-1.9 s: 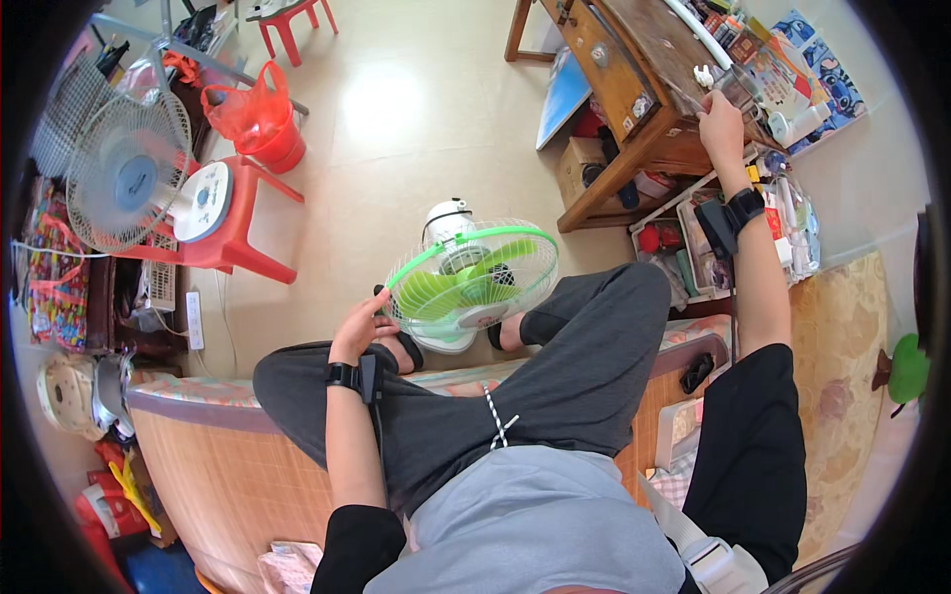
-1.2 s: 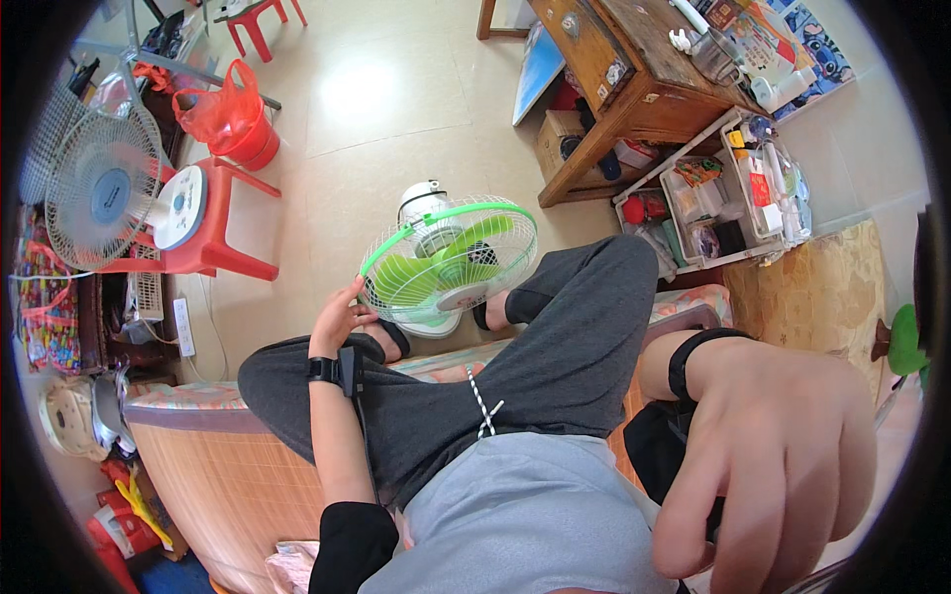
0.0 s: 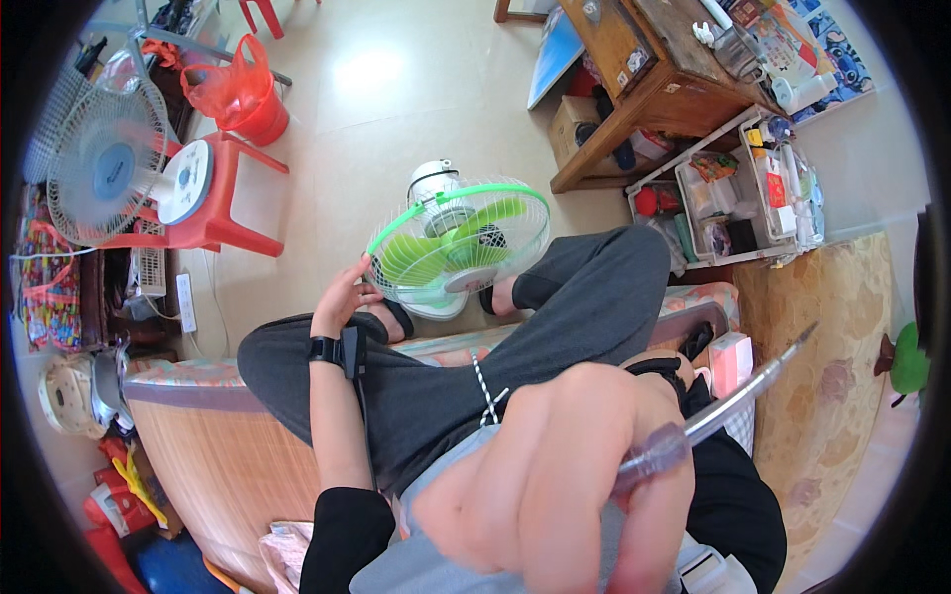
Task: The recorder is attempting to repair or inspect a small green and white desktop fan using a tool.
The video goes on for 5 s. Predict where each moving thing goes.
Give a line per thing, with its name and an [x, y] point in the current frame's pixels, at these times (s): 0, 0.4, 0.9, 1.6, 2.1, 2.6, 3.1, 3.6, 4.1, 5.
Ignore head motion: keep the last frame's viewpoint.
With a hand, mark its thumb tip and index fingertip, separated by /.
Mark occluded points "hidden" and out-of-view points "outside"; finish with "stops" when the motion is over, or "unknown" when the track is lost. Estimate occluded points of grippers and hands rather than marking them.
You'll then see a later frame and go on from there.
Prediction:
screwdriver with clear purple handle: [687, 437] [654, 427] [623, 446] [507, 185] [497, 173] [498, 180] [500, 178] [500, 177] [499, 172] [496, 180]
right hand: outside outside/[546, 586] [571, 587]/[530, 592] [493, 225]/[495, 212] [510, 178]/[506, 175] [519, 170]/[513, 174] [520, 167]/[514, 172] [520, 164]/[515, 171] [524, 164]/[512, 161] [514, 166]/[513, 178]

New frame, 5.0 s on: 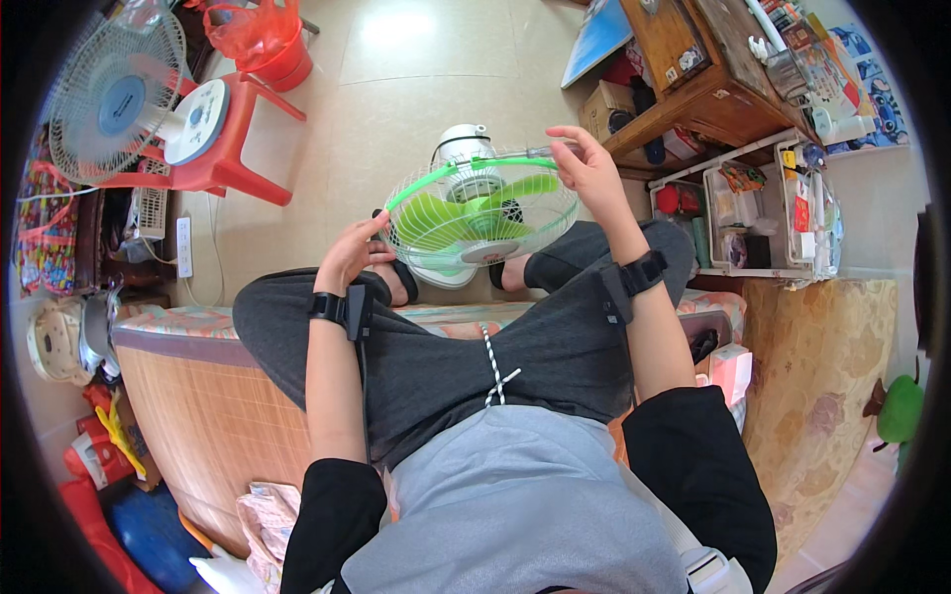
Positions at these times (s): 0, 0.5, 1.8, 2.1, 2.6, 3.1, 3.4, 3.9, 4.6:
right hand: [557, 142]/[554, 154] [560, 146]/[557, 159] [565, 140]/[555, 134] [564, 130]/[554, 122] [553, 146]/[550, 152] [554, 145]/[549, 163] [556, 149]/[549, 146] [549, 142]/[545, 158] [547, 147]/[538, 156]

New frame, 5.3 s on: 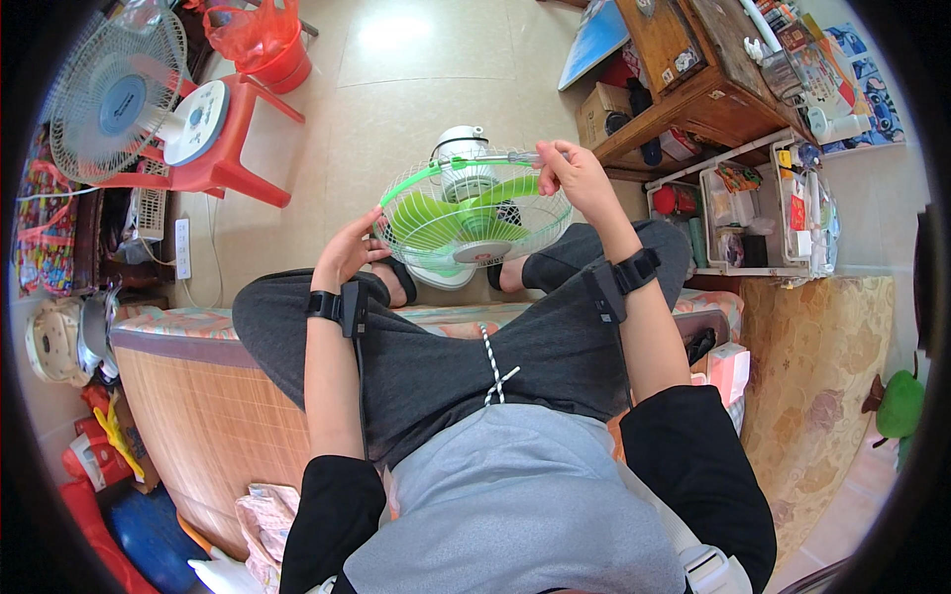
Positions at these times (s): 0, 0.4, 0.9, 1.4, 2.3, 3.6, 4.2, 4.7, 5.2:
screwdriver with clear purple handle: [514, 156] [513, 153] [514, 155] [512, 157] [517, 155] [514, 163] [509, 170] [506, 190] [501, 191]
left hand: [376, 209]/[385, 218] [376, 209]/[384, 218] [377, 211]/[385, 224] [376, 209]/[384, 219] [378, 211]/[386, 222] [376, 213]/[383, 222] [375, 217]/[383, 220] [384, 217]/[383, 214] [403, 210]/[402, 191]
right hand: [539, 151]/[535, 162] [539, 150]/[533, 152] [534, 143]/[531, 143] [542, 147]/[532, 155] [539, 136]/[533, 149] [539, 153]/[535, 160] [531, 172]/[529, 171] [523, 179]/[531, 205] [522, 200]/[521, 182]

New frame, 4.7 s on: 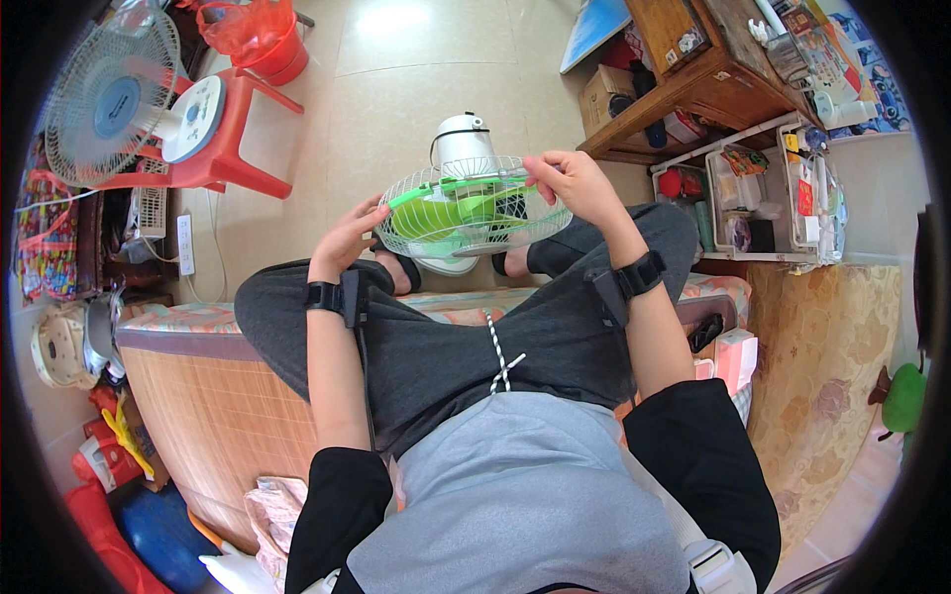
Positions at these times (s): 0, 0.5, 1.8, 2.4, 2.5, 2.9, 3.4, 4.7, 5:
left hand: [384, 205]/[385, 202] [404, 197]/[403, 178] [419, 195]/[422, 180] stops
right hand: [526, 162]/[534, 189] [525, 184]/[524, 166] [526, 167]/[518, 162] [520, 162]/[526, 181] [519, 161]/[521, 159] [518, 166]/[517, 166] [511, 163]/[521, 175] [508, 170]/[526, 206] [507, 172]/[518, 165]

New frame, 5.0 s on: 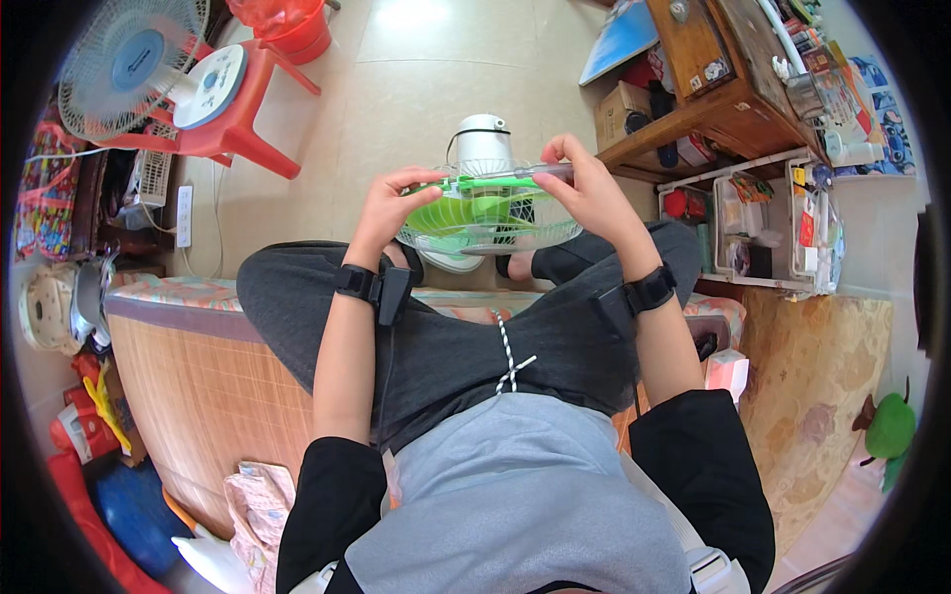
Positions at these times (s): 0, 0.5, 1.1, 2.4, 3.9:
right hand: [538, 174]/[548, 169] [533, 190]/[537, 178] [525, 185]/[535, 198] [522, 194]/[525, 192] [545, 185]/[525, 171]

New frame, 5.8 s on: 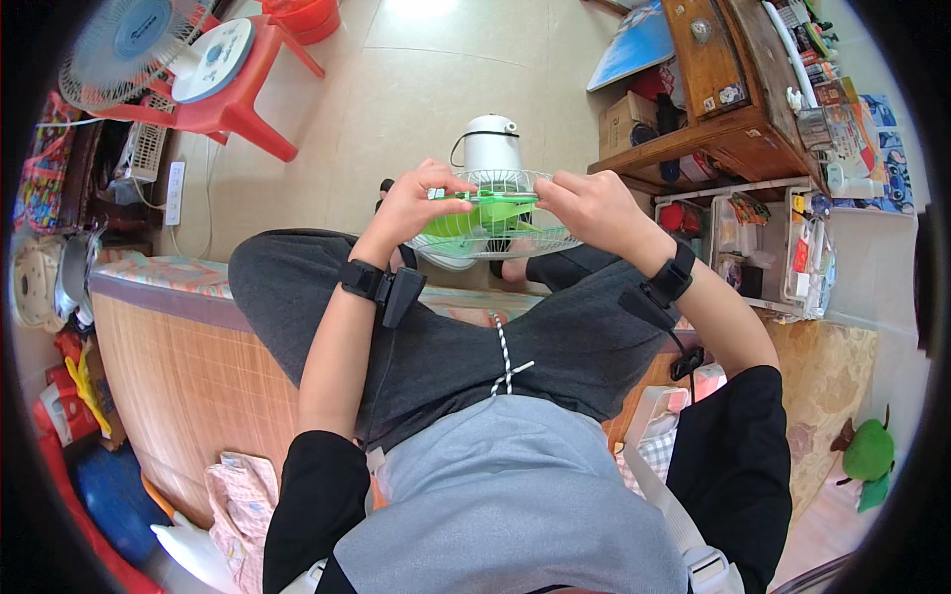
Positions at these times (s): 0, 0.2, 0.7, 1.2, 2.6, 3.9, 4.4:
screwdriver with clear purple handle: [529, 195] [531, 192] [528, 198] [527, 198] [527, 192] [539, 168] [600, 190]
right hand: [550, 206]/[546, 190] [542, 204]/[545, 194] [535, 196]/[539, 215] [530, 211]/[532, 222] [530, 192]/[540, 213] [531, 194]/[542, 182] [584, 194]/[577, 190]

